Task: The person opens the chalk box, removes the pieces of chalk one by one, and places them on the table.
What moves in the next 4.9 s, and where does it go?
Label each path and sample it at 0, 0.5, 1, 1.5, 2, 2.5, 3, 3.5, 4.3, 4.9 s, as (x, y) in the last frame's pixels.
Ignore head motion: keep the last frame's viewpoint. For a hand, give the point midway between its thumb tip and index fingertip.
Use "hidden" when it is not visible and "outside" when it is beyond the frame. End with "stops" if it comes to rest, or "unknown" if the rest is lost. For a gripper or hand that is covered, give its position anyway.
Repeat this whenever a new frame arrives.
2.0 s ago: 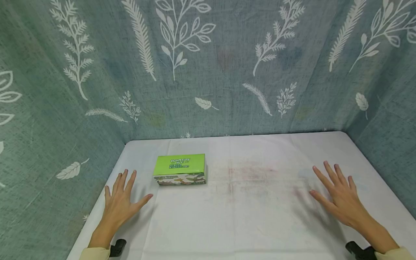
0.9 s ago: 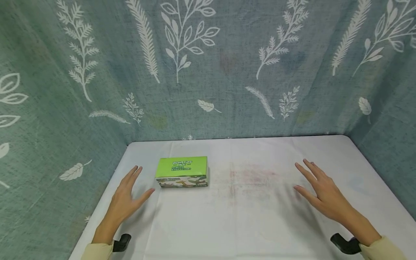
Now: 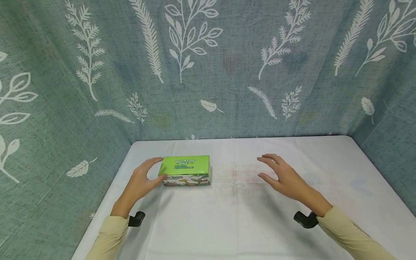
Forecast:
left hand: (158, 167) (164, 163) (167, 165) (167, 166) (167, 167) (164, 166) (162, 165) (157, 161) (164, 160) (147, 155)
right hand: (250, 167) (224, 164) (201, 162) (191, 168) (192, 171) (191, 170) (193, 167) (194, 159) (192, 160) (190, 156)

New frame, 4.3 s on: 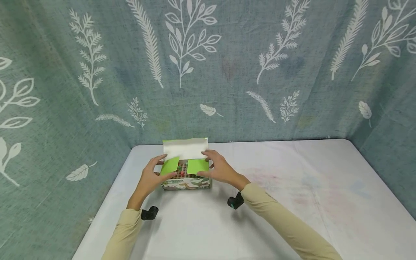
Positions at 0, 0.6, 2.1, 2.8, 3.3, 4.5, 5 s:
left hand: (163, 164) (147, 158) (165, 166) stops
right hand: (191, 163) (190, 160) (209, 164) (196, 160) (188, 166) (189, 166) (188, 161)

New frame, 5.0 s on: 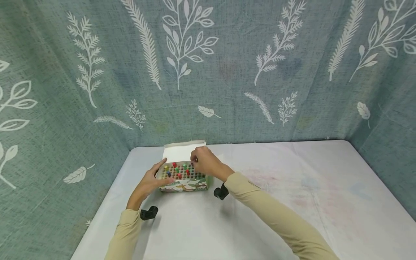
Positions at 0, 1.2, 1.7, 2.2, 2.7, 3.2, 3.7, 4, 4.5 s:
pink chalk stick: (196, 162) (202, 158) (207, 152) (213, 149) (221, 150) (226, 149) (231, 149) (234, 150) (236, 154)
right hand: (185, 162) (196, 151) (202, 147) (209, 145) (217, 144) (224, 144) (229, 146) (232, 147) (235, 151)

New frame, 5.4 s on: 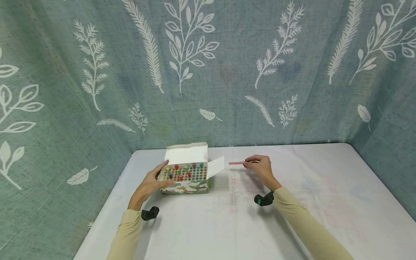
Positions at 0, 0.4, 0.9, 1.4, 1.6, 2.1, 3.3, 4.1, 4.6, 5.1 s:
right hand: (236, 161) (237, 164) (236, 167) (238, 167) (239, 163) (231, 155) (201, 153) (192, 163) stops

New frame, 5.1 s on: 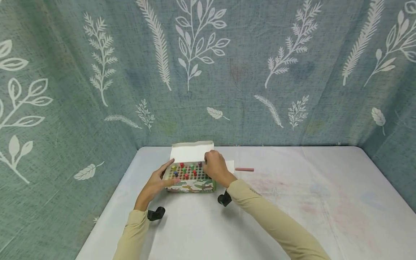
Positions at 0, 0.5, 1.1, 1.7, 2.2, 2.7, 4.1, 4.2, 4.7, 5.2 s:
teal chalk stick: (207, 163) (207, 162) (206, 160) (208, 159) (215, 156) (220, 153) (248, 146) (251, 146) (261, 146) (265, 149)
right hand: (200, 163) (199, 162) (195, 157) (199, 152) (208, 149) (215, 147) (249, 142) (252, 142) (263, 141) (266, 145)

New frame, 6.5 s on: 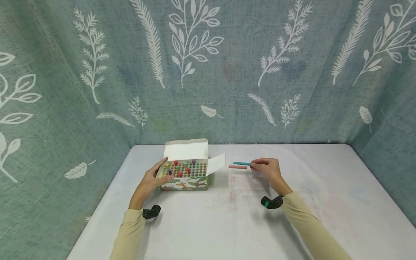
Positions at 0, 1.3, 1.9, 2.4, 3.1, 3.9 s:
teal chalk stick: (242, 164) (238, 171) stops
right hand: (243, 162) (237, 169) (237, 168) (232, 158) (216, 150) (195, 155)

